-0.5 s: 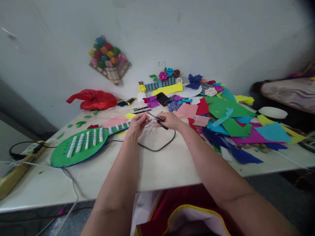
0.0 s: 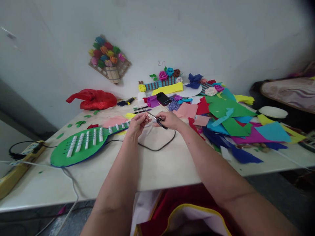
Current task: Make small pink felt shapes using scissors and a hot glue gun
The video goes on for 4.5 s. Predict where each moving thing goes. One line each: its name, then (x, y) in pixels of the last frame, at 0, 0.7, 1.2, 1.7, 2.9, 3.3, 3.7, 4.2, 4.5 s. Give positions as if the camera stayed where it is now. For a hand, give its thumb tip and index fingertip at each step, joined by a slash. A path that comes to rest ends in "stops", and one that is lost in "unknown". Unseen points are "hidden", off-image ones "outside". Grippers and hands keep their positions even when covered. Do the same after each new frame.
black-handled scissors: (157, 119) (158, 118) (156, 118) (156, 118) (160, 109) stops
small pink felt piece: (147, 115) (147, 115) (147, 116) (147, 116) (154, 117) stops
left hand: (147, 115)/(146, 116) (146, 115)/(146, 115) (146, 115)/(145, 116) (146, 115)/(145, 116) (152, 117)/(152, 116) (153, 117)/(153, 117) (154, 119)/(152, 119) (146, 110)/(152, 116) (151, 116)/(151, 117)
right hand: (155, 125)/(156, 121) (156, 124)/(157, 119) (155, 124)/(157, 117) (156, 124)/(157, 117) (154, 116)/(157, 111) (156, 117)/(157, 112) (154, 117)/(158, 111) (155, 114)/(160, 111) (157, 114)/(160, 110)

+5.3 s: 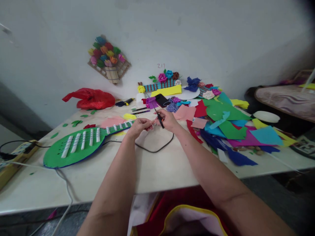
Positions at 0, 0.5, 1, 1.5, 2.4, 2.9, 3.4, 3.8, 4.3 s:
black-handled scissors: (159, 117) (174, 118) (176, 120) (174, 118) (178, 120) (181, 121) stops
white hot glue gun: (155, 122) (155, 122) (155, 122) (155, 122) (157, 120) (159, 110) (155, 114) stops
small pink felt piece: (153, 123) (148, 118) (143, 117) stops
left hand: (154, 122)/(152, 126) (148, 114)/(149, 115) (143, 113)/(143, 114) (143, 115)/(142, 114) (140, 115)/(139, 114) (143, 116)/(143, 115) stops
right hand: (155, 122)/(154, 114) (174, 121)/(177, 119) (178, 121)/(179, 118) (174, 118)/(178, 117) (164, 123)/(164, 119) (160, 117)/(162, 119) (156, 119)/(160, 123) stops

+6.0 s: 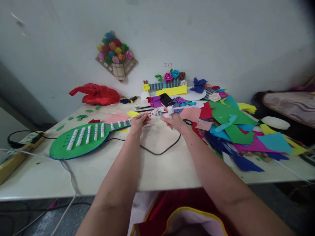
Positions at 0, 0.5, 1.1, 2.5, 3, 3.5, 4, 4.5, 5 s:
white hot glue gun: (163, 112) (163, 112) (168, 108) (168, 107) (172, 107) (171, 107) (170, 108) (166, 111) (168, 109)
small pink felt piece: (149, 116) (148, 116) (148, 117) (155, 120) (158, 118) (157, 116) (151, 113) stops
left hand: (148, 114)/(148, 114) (147, 113)/(147, 114) (147, 113)/(147, 113) (157, 119)/(156, 120) (157, 122)/(158, 119) (154, 119)/(156, 117) (148, 116)/(150, 113) stops
right hand: (162, 118)/(166, 122) (161, 119)/(166, 122) (163, 116)/(167, 119) (161, 117)/(162, 114) (163, 115)/(166, 112) (163, 114)/(166, 112) (169, 111)/(166, 116) (166, 115)/(165, 120) (166, 114)/(165, 119)

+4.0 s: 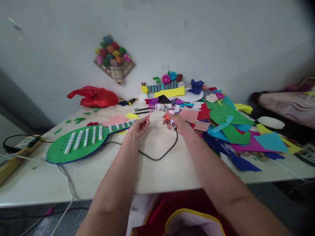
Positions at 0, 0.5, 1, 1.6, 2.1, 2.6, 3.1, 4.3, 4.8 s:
right hand: (166, 113)/(164, 118) (164, 117)/(163, 122) (164, 115)/(163, 121) (167, 112)/(166, 118) (163, 117)/(163, 122) (163, 116)/(164, 121) (168, 110)/(169, 115) (163, 117)/(163, 121) (162, 119)/(162, 122)

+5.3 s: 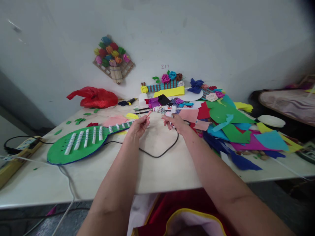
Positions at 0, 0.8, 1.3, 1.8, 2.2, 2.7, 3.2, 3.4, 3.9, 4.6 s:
small pink felt piece: (149, 114) (154, 115) (158, 119) stops
left hand: (145, 118)/(147, 114) (150, 120)/(151, 117) (154, 123)/(155, 120) (155, 124)/(156, 121) (154, 124)/(156, 121) (154, 121)/(157, 122) (156, 123)/(158, 127) (156, 123)/(157, 126) stops
right hand: (162, 117)/(164, 120) (166, 113)/(168, 115) (162, 114)/(165, 114) (161, 116)/(165, 113) (163, 114)/(166, 114) (162, 117)/(164, 114) stops

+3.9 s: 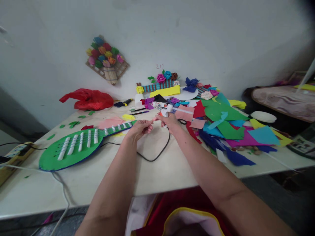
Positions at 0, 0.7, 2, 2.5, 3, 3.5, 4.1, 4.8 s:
small pink felt piece: (154, 120) (155, 121) (156, 123) (155, 122) (155, 124) (147, 118) (152, 117) (150, 118)
left hand: (154, 122)/(152, 124) (154, 123)/(153, 125) (157, 123)/(153, 124) (153, 118)/(152, 124) (157, 123)/(154, 127) (149, 117)/(148, 119) stops

